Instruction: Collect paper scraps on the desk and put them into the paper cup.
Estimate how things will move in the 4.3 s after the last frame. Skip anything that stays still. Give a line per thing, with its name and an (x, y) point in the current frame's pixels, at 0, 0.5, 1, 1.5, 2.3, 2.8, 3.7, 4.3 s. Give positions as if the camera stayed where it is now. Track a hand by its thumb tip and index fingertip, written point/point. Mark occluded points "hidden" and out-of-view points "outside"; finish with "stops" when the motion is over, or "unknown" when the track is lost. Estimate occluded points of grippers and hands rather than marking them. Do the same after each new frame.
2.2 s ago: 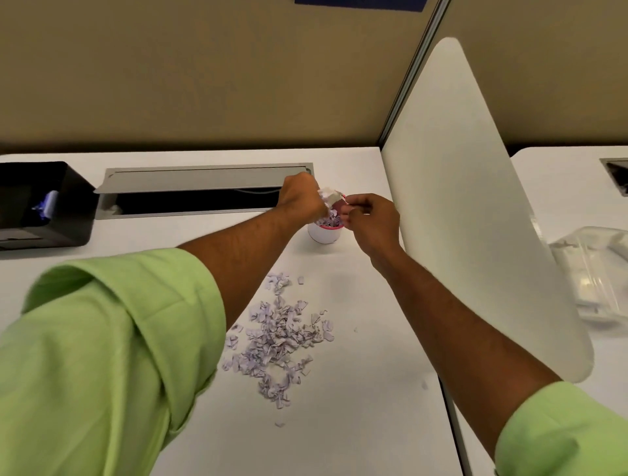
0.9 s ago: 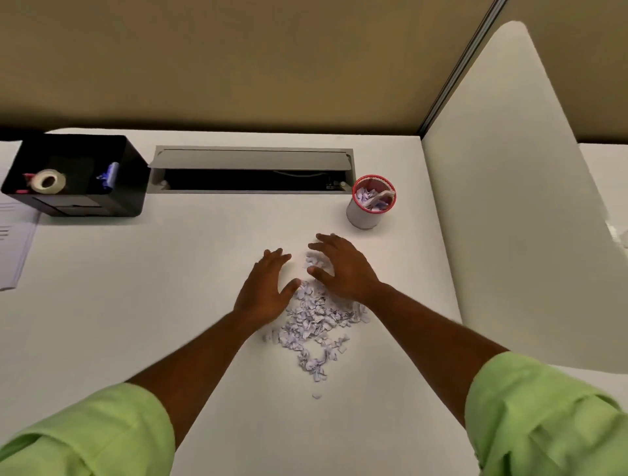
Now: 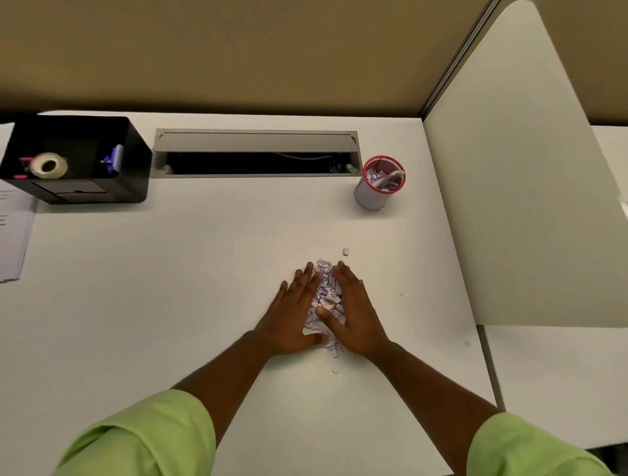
pile of paper scraps: (327, 296) (323, 307) (324, 302) (329, 314) stops
handful of paper scraps: (327, 290) (322, 294) (322, 294) (352, 248) (369, 171) (376, 164) (389, 174) (385, 171)
left hand: (333, 335)/(316, 272) (320, 317)/(321, 273) (303, 298)/(310, 296) (334, 253)/(343, 247) (364, 172)/(366, 166) (365, 165)/(369, 159) (386, 165)/(380, 139) (331, 187)/(339, 179)
right hand: (319, 305)/(339, 267) (331, 308)/(324, 285) (343, 295)/(335, 283) (379, 251)/(370, 239) (372, 182)/(374, 170) (387, 174)/(384, 166) (386, 183)/(383, 172) (397, 179)/(393, 169)

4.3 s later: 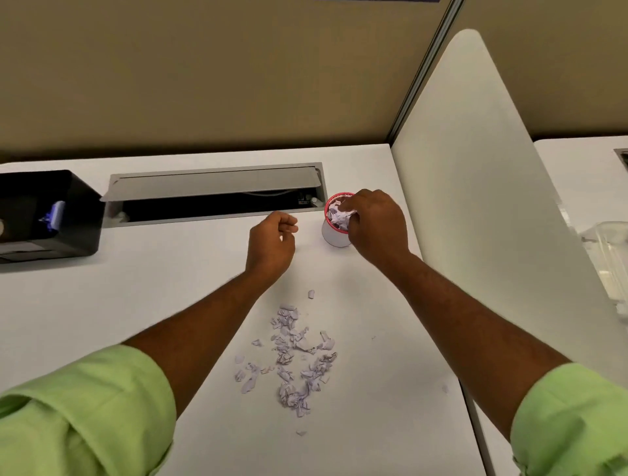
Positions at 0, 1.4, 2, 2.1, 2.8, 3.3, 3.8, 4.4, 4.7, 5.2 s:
pile of paper scraps: (296, 361) (280, 345) (277, 352) (274, 344) (269, 379) (278, 369) (269, 360) (273, 361) (283, 365) (283, 365)
handful of paper scraps: hidden hidden hidden hidden hidden hidden hidden (287, 344) (306, 330) (354, 231)
left hand: (286, 232)/(294, 222) (272, 386)/(258, 339) (221, 389)/(210, 343) (221, 390)/(209, 343) (222, 391)/(211, 344) (252, 387)/(247, 341) (241, 390)/(233, 336) (245, 369)/(235, 324) (258, 339)/(244, 292) (258, 336)/(252, 287)
right hand: (353, 219)/(349, 209) (262, 380)/(304, 329) (290, 356)/(333, 319) (259, 358)/(300, 313) (255, 395)/(254, 341) (260, 403)/(300, 348) (264, 398)/(252, 361) (300, 354)/(287, 346) (299, 331)/(295, 326) (344, 233)/(343, 225)

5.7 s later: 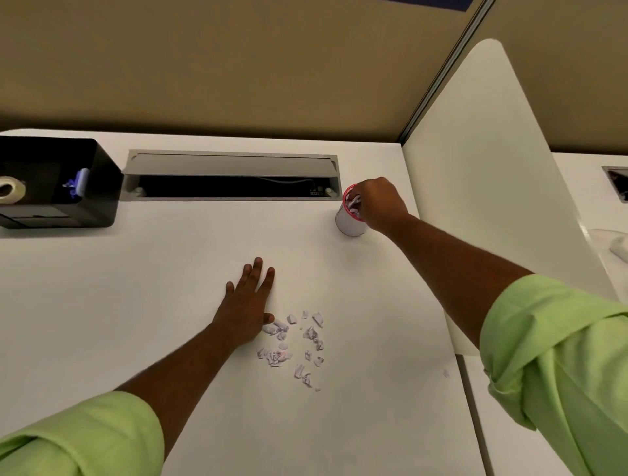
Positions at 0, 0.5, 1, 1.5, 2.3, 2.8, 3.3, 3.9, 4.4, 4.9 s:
pile of paper scraps: (293, 346) (293, 346) (293, 346) (293, 346) (293, 346) (284, 344) (291, 354) (286, 347) (282, 355) (307, 321)
left hand: (272, 313)/(269, 266) (271, 313)/(269, 266) (271, 313)/(268, 267) (270, 313)/(268, 266) (271, 313)/(269, 267) (270, 341)/(276, 307) (248, 377)/(245, 336) (232, 368)/(231, 327) stops
right hand: (353, 214)/(357, 194) (378, 197)/(369, 190) (337, 226)/(353, 200) (330, 208)/(361, 220) (378, 213)/(376, 210) (296, 339)/(304, 300) (308, 382)/(339, 342) (278, 361)/(301, 316) (266, 355)/(276, 337) (292, 312)/(303, 311)

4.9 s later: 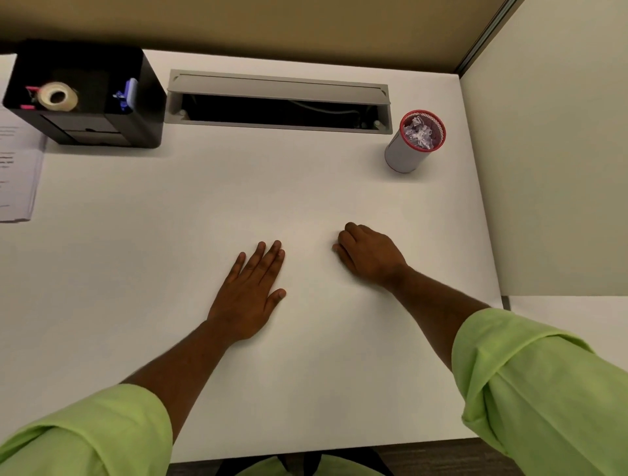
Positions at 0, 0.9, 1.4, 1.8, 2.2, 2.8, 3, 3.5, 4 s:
pile of paper scraps: (351, 253) (371, 256) (407, 271) (406, 273) (409, 264) (401, 237) (401, 235) (402, 223) (447, 159)
left hand: (279, 288)/(278, 252) (285, 288)/(279, 251) (346, 278)/(343, 261) (339, 264)/(343, 267) (358, 255)/(363, 256) (402, 244)/(406, 235) (396, 241)/(402, 225) (377, 208)/(387, 199) (407, 127)/(418, 130)
right hand: (338, 242)/(348, 243) (374, 235)/(376, 248) (406, 251)/(409, 255) (403, 251)/(405, 256) (402, 240)/(416, 257) (399, 216)/(394, 221) (397, 211)/(390, 214) (407, 199)/(401, 195) (453, 140)/(454, 126)

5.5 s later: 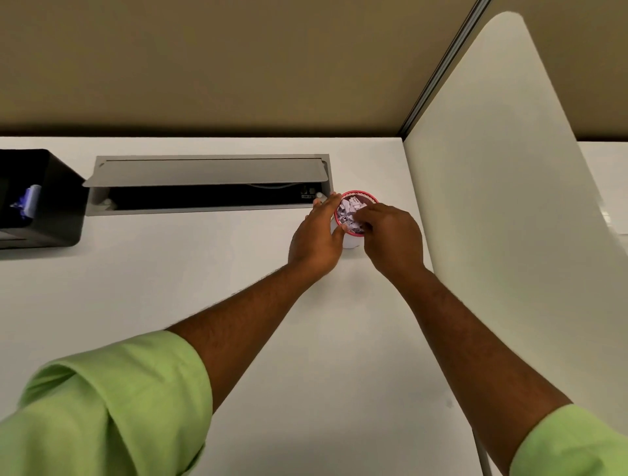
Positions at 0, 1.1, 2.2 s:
left hand: (349, 225)/(335, 192) (276, 297)/(270, 261) (277, 297)/(273, 260)
right hand: (358, 231)/(358, 214) (331, 282)/(325, 261) (349, 262)/(362, 255)

